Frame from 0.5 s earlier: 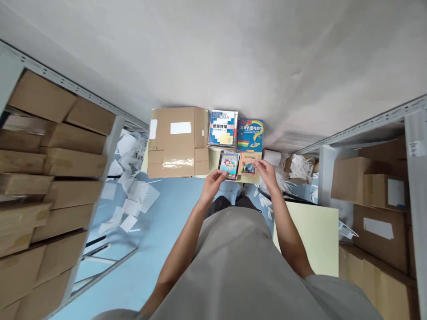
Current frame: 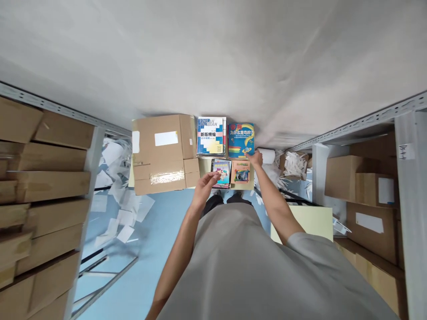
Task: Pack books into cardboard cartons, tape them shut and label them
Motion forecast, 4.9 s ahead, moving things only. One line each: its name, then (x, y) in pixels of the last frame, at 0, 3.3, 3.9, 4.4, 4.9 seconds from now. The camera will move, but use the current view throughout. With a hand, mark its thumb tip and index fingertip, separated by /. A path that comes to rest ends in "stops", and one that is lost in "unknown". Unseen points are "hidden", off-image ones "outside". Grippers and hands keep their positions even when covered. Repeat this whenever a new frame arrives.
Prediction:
white book with blue checkered cover: (211, 136) (244, 141) (236, 136) stops
left hand: (219, 174)/(219, 175) (209, 150)/(201, 146) (209, 154)/(207, 146) unknown
right hand: (246, 153)/(251, 152) (252, 149)/(254, 149) (221, 142)/(229, 143) stops

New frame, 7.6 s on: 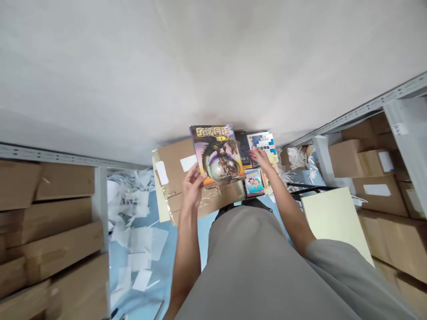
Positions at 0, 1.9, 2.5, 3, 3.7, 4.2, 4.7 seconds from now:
purple fantasy book with dragon and orb cover: (218, 155) outside outside outside (408, 256) (424, 262) (423, 260)
left hand: (206, 173)/(200, 161) (425, 265)/(395, 248) (395, 270)/(402, 267) (418, 262)/(391, 248) (390, 256)/(381, 236) (419, 256)/(392, 244) (401, 254)/(394, 231)
right hand: (251, 145)/(249, 149) outside/(422, 275) outside/(408, 256) outside (417, 258)/(396, 250) outside/(407, 252) outside/(405, 249)

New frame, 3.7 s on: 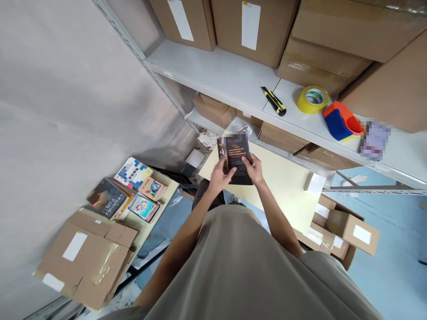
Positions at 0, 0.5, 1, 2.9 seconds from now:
purple fantasy book with dragon and orb cover: (236, 159) (234, 157) (240, 153) (228, 152)
left hand: (238, 169)/(230, 157) (225, 158)/(225, 161) (232, 163)/(223, 148) (216, 158)/(217, 155)
right hand: (241, 155)/(242, 158) (250, 156)/(251, 151) (249, 154)/(246, 151) (233, 156)/(239, 158)

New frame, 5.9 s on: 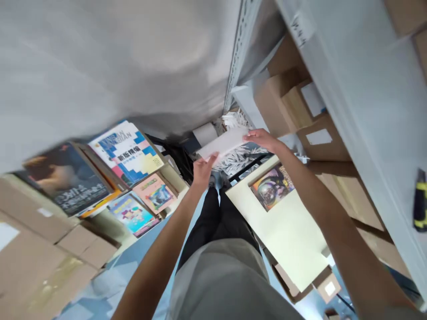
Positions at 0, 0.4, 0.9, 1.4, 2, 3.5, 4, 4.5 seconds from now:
purple fantasy book with dragon and orb cover: (273, 187) (273, 187) (273, 187) (273, 187) (273, 187) (272, 182) (338, 206) (306, 244)
white translucent foam wrapping sheet: (223, 144) (335, 161) (387, 275) (311, 245) (289, 230) (277, 214) (282, 219) (288, 225)
left hand: (220, 151)/(216, 155) (346, 259)/(290, 229) (349, 312)/(349, 315) (303, 255)/(309, 251) (282, 245)/(283, 232) (273, 177)/(270, 165) (330, 201)/(326, 192) (307, 228)/(295, 218)
right hand: (237, 139)/(243, 141) (407, 161)/(405, 148) outside (374, 295)/(349, 272) (308, 257)/(307, 260) (261, 203)/(260, 206) unknown

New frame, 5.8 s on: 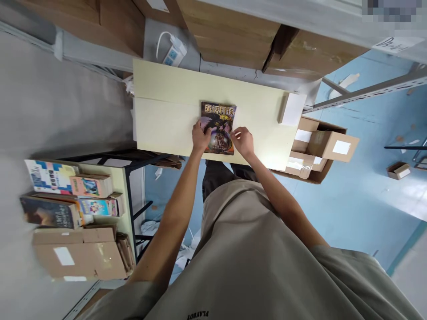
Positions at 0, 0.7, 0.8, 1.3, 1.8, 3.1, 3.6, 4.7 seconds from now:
purple fantasy book with dragon and orb cover: (218, 128) (218, 128) (219, 126) (214, 125) (206, 127) (188, 124) (182, 123) (181, 124)
white translucent foam wrapping sheet: (193, 124) (206, 128) (208, 128) (204, 127) (191, 133) (171, 126) (171, 121) (108, 134)
left hand: (212, 126)/(205, 120) (224, 133)/(204, 123) (224, 133)/(204, 123) (233, 146)/(230, 132) (217, 145)/(216, 129) unknown
right hand: (231, 132)/(231, 135) (233, 123)/(234, 125) (232, 122)/(236, 127) (223, 116)/(234, 122) (224, 132)/(210, 114) (179, 107)/(173, 94) (190, 129)/(202, 121) outside

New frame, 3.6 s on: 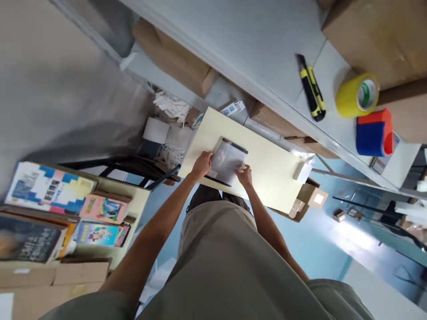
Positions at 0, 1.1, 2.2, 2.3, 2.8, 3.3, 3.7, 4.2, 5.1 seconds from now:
white translucent foam wrapping sheet: (225, 162) (241, 191) (228, 164) stops
yellow and black utility knife: (312, 89) (299, 80) (226, 160) (224, 157) (219, 152) (219, 150) (217, 152) (215, 157) (213, 168)
left hand: (208, 162)/(214, 155) (276, 127)/(291, 113) (212, 162)/(217, 149) (211, 160)/(218, 148) (210, 158)/(218, 147) (210, 157)/(218, 148) stops
right hand: (234, 169)/(243, 164) (303, 96)/(303, 80) (223, 167)/(228, 156) (221, 162)/(227, 151) (216, 157)/(223, 147) (215, 156)/(223, 147) (214, 158)/(222, 148) (210, 161)/(218, 152) (211, 178)/(216, 164)

